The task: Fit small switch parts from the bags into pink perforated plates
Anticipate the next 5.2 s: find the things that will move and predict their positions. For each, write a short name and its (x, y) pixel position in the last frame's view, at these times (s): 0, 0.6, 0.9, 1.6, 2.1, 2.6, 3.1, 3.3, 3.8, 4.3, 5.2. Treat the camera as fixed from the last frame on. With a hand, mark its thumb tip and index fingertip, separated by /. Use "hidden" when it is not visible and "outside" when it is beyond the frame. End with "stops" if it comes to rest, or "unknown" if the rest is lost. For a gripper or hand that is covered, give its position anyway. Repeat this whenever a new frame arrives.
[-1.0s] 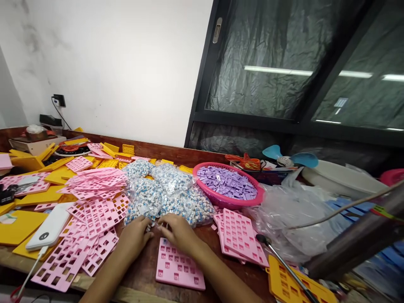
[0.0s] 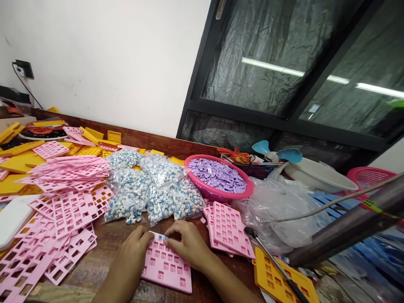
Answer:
pink perforated plate: (167, 263) (162, 260) (152, 258) (142, 264) (146, 266) (151, 258) (153, 259) (154, 258) (152, 260) (139, 263) (143, 262)
left hand: (146, 241)/(154, 243) (145, 239)/(150, 244) (139, 240)/(145, 245) (125, 248)/(128, 255) (126, 249)/(133, 258) (131, 246)/(138, 249) (136, 246)/(139, 247) (133, 250)/(138, 248) (129, 234)/(133, 228) (117, 234)/(123, 235) (118, 240)/(126, 234)
right hand: (166, 241)/(163, 239) (160, 238)/(159, 239) (154, 259)/(153, 243) (141, 224)/(138, 219) (140, 225)/(136, 224) (158, 238)/(155, 234) (153, 245)/(156, 238) (157, 240)/(155, 237) (156, 240)/(155, 240) (144, 254)/(142, 238) (151, 239)/(153, 237)

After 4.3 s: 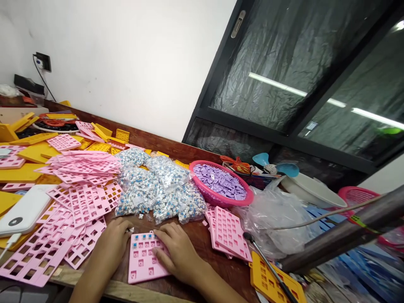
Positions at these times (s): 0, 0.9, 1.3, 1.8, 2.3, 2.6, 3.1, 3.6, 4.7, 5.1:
pink perforated plate: (150, 256) (154, 255) (155, 255) (155, 255) (156, 257) (156, 252) (157, 259) (157, 259) (162, 261) (163, 259)
left hand: (129, 228)/(133, 230) (132, 233)/(138, 228) (141, 243)/(147, 244) (141, 243)/(146, 250) (143, 245)/(148, 248) (151, 258)/(149, 248) (119, 236)/(128, 229) (119, 231)/(129, 231) (155, 244)/(160, 238) (157, 243)/(165, 237)
right hand: (155, 248)/(152, 233) (161, 235)/(162, 233) (159, 237)/(160, 237) (161, 237)/(160, 238) (161, 235)/(160, 233) (154, 211)/(153, 210) (148, 214)/(150, 211) (168, 236)/(166, 233) (174, 244)/(172, 235) (173, 238)/(171, 240)

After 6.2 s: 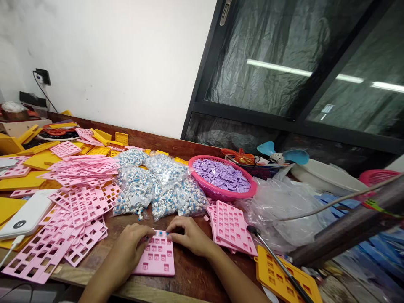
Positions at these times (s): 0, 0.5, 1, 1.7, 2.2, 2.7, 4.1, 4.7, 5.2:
clear bag of blue-white switches: (134, 191) (134, 191) (134, 191) (133, 189) (130, 191) (129, 197) stops
left hand: (145, 241)/(155, 236) (144, 237)/(151, 236) (142, 243)/(148, 240) (128, 218)/(125, 205) (119, 209)/(119, 199) (121, 224)/(123, 221) (133, 251)/(135, 255) (136, 250)/(134, 253) (134, 246)/(137, 253)
right hand: (167, 237)/(166, 235) (167, 238)/(165, 237) (166, 237)/(165, 237) (140, 192)/(142, 189) (142, 188)/(146, 193) (156, 217)/(151, 210) (162, 228)/(161, 232) (159, 270)/(157, 256) (161, 243)/(157, 243)

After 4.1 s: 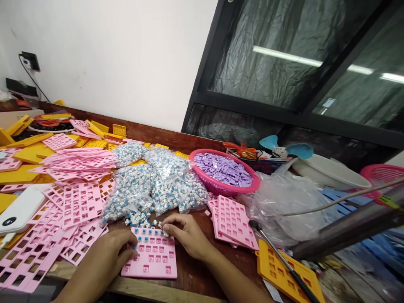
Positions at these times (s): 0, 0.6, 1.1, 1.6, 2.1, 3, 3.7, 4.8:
pink perforated plate: (150, 252) (150, 252) (152, 251) (155, 251) (151, 250) (151, 250) (155, 250) (165, 260)
left hand: (133, 248)/(135, 252) (136, 247)/(134, 250) (134, 242)/(138, 250) (127, 255)/(137, 255) (121, 244)/(126, 242) (137, 239)/(146, 234) (143, 245)/(152, 245) (150, 249)/(155, 254)
right hand: (163, 225)/(162, 228) (161, 268)/(158, 254) (162, 239)/(158, 240) (161, 242)/(155, 234) (158, 240)/(150, 237) (155, 237)/(153, 238) (156, 237)/(153, 235) (162, 216)/(159, 219)

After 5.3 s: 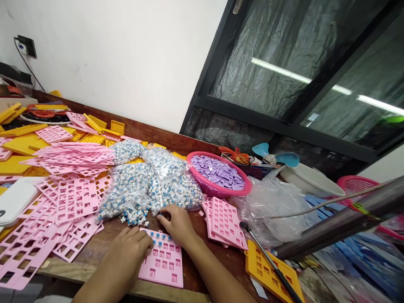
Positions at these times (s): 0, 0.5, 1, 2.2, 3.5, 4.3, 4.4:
pink perforated plate: (161, 258) (160, 258) (156, 248) stops
left hand: (147, 246)/(150, 253) (143, 260)/(152, 260) (150, 250)/(145, 251) (122, 223)/(127, 223) (152, 244)/(157, 244) (149, 244)/(154, 242) (149, 245)/(154, 242)
right hand: (160, 217)/(158, 215) (166, 220)/(164, 221) (158, 237)/(160, 239) (176, 215)/(171, 213) (171, 224)/(167, 216) (167, 238)/(161, 235) (166, 239)/(161, 237)

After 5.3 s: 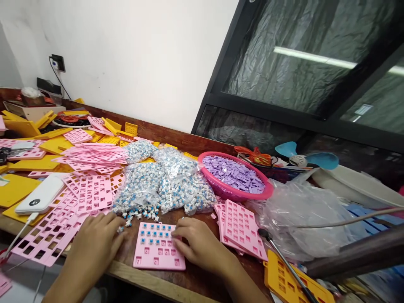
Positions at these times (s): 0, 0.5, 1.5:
left hand: (123, 229)/(126, 225) (123, 228)/(126, 231) (141, 245)/(151, 246)
right hand: (174, 238)/(175, 244) (184, 222)/(181, 221) (179, 242)/(178, 240)

